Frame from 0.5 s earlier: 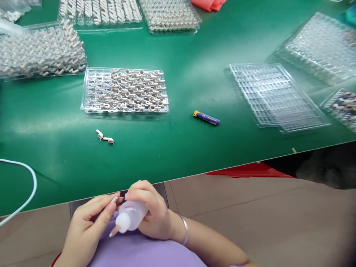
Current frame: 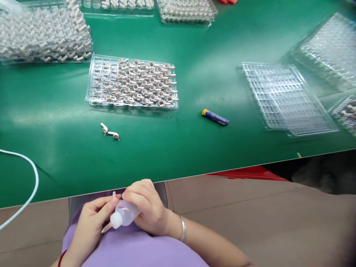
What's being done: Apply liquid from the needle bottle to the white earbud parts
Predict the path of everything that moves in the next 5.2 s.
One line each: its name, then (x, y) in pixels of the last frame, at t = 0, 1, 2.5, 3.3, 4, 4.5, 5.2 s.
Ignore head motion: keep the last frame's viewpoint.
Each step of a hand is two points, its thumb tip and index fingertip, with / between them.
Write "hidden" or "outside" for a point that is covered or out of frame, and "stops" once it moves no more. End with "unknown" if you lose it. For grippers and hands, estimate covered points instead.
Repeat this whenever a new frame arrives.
translucent needle-tip squeeze bottle: (125, 213) (125, 211) (178, 159) (181, 147) (159, 129) stops
white earbud part: (115, 197) (116, 193) (97, 78) hidden hidden hidden hidden
left hand: (119, 199)/(124, 204) (120, 196)/(123, 195) (98, 81)/(101, 81) (103, 64)/(105, 62) (89, 68)/(93, 68) (87, 68)/(91, 70) (93, 71)/(97, 71)
right hand: (127, 203)/(120, 200) (127, 201)/(121, 197) (162, 160)/(173, 153) (163, 150)/(172, 141) (166, 77)/(155, 75) (110, 80)/(109, 83) (116, 81)/(110, 88)

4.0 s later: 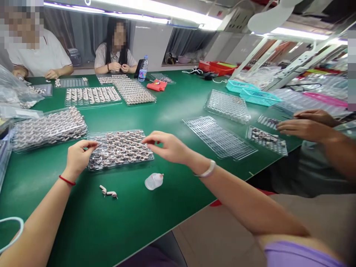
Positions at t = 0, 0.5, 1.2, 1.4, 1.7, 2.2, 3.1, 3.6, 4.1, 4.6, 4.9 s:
translucent needle-tip squeeze bottle: (154, 181) (154, 181) (154, 181) (154, 181) (154, 181) (154, 181) (151, 216) (144, 228) (141, 243) (143, 248) (145, 250)
white earbud part: (103, 190) (103, 190) (103, 190) (103, 190) (103, 190) (103, 190) (107, 226) (110, 244) (129, 260) (128, 253) (129, 256)
left hand: (95, 147)/(97, 145) (94, 146)/(96, 146) (97, 147)/(99, 145) (102, 148)/(104, 145) (103, 149)/(104, 146) (106, 170)/(106, 170) (105, 230)/(108, 224) (110, 252)/(116, 242) outside/(134, 253) outside/(136, 260) outside/(135, 262)
right hand: (147, 149)/(140, 148) (110, 149)/(109, 152) (114, 151)/(110, 155) (118, 146)/(111, 150) (148, 136)/(141, 136) (160, 195)/(157, 171) (145, 230)/(143, 205) (140, 249)/(138, 219) outside/(132, 237) outside/(134, 239) outside/(135, 242)

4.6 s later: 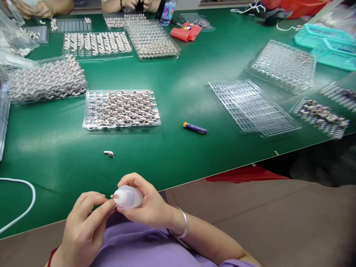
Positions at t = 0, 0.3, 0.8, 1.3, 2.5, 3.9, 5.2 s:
translucent needle-tip squeeze bottle: (128, 197) (129, 198) (131, 198) (139, 195) (139, 203) (136, 204) (145, 199)
white earbud part: (113, 198) (114, 200) (117, 201) (104, 193) stops
left hand: (105, 208)/(118, 204) (104, 207)/(118, 205) (105, 209)/(119, 206) (96, 199)/(103, 191) (104, 194)/(106, 195) (101, 194)/(104, 189) (102, 196)/(103, 190)
right hand: (120, 213)/(119, 189) (122, 216)/(120, 191) (122, 216)/(121, 191) (135, 208)/(136, 186) (134, 212)/(133, 189) (132, 211)/(130, 190) (139, 209)/(139, 184)

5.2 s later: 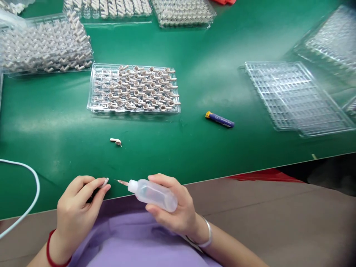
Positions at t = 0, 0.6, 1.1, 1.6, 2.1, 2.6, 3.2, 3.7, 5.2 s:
translucent needle-tip squeeze bottle: (153, 194) (135, 228) (132, 222) (131, 222) (131, 223) (168, 193) (175, 168) (174, 165) (144, 176)
white earbud part: (105, 182) (117, 211) (119, 204) (119, 202) (119, 202) (117, 207) (106, 136) hidden hidden
white earbud part: (116, 141) (116, 141) (116, 141) (116, 141) (116, 141) (116, 141) (116, 141) (116, 141) (124, 179)
left hand: (103, 186)/(105, 180) (123, 213)/(126, 220) (125, 205)/(126, 214) (124, 204)/(126, 213) (124, 203)/(126, 206) (113, 210)/(118, 206) (107, 137)/(106, 136) (104, 72)/(108, 74) (117, 179)/(123, 175)
right hand: (146, 205)/(149, 179) (131, 214)/(125, 210) (131, 209)/(125, 207) (131, 210)/(124, 208) (131, 209)/(124, 208) (146, 201)/(156, 187) (153, 175)/(163, 163) (154, 171)/(163, 159) (131, 188)/(135, 168)

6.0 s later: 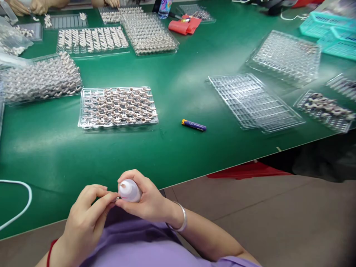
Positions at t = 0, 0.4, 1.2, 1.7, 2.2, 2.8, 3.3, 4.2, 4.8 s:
translucent needle-tip squeeze bottle: (129, 191) (135, 187) (133, 194) (132, 194) (133, 195) (120, 227) (117, 229) (121, 225) (178, 151)
white earbud part: (117, 198) (101, 187) (101, 185) (100, 185) (100, 184) (106, 214) (104, 212) (110, 213) (92, 87)
left hand: (106, 202)/(119, 196) (100, 194)/(107, 183) (100, 190)/(104, 182) (100, 191)/(103, 182) (100, 190)/(103, 181) (110, 220)/(116, 220) (111, 214)/(115, 217) (114, 217)/(118, 216) (90, 91)/(94, 89)
right hand: (117, 204)/(120, 184) (128, 199)/(129, 175) (128, 202)/(126, 185) (128, 202)/(126, 186) (128, 203)/(127, 186) (121, 218)/(113, 212) (121, 218)/(113, 215) (122, 216)/(117, 208) (163, 153)/(170, 147)

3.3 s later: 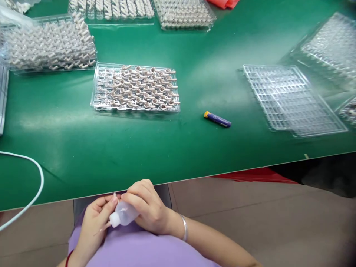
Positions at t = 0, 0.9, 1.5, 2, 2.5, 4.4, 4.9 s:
translucent needle-tip squeeze bottle: (125, 213) (130, 210) (200, 142) (198, 143) (200, 126) (203, 113) (204, 112)
white earbud part: (115, 197) (120, 196) (107, 58) hidden hidden hidden hidden
left hand: (118, 198)/(120, 200) (122, 201)/(124, 200) (104, 61)/(108, 60) (104, 66)/(107, 69) (94, 49)/(95, 50) outside outside
right hand: (129, 203)/(122, 199) (131, 202)/(127, 194) (183, 143)/(189, 137) (182, 142)/(186, 137) (184, 129)/(188, 120) (190, 111)/(193, 109) (190, 110)/(194, 106)

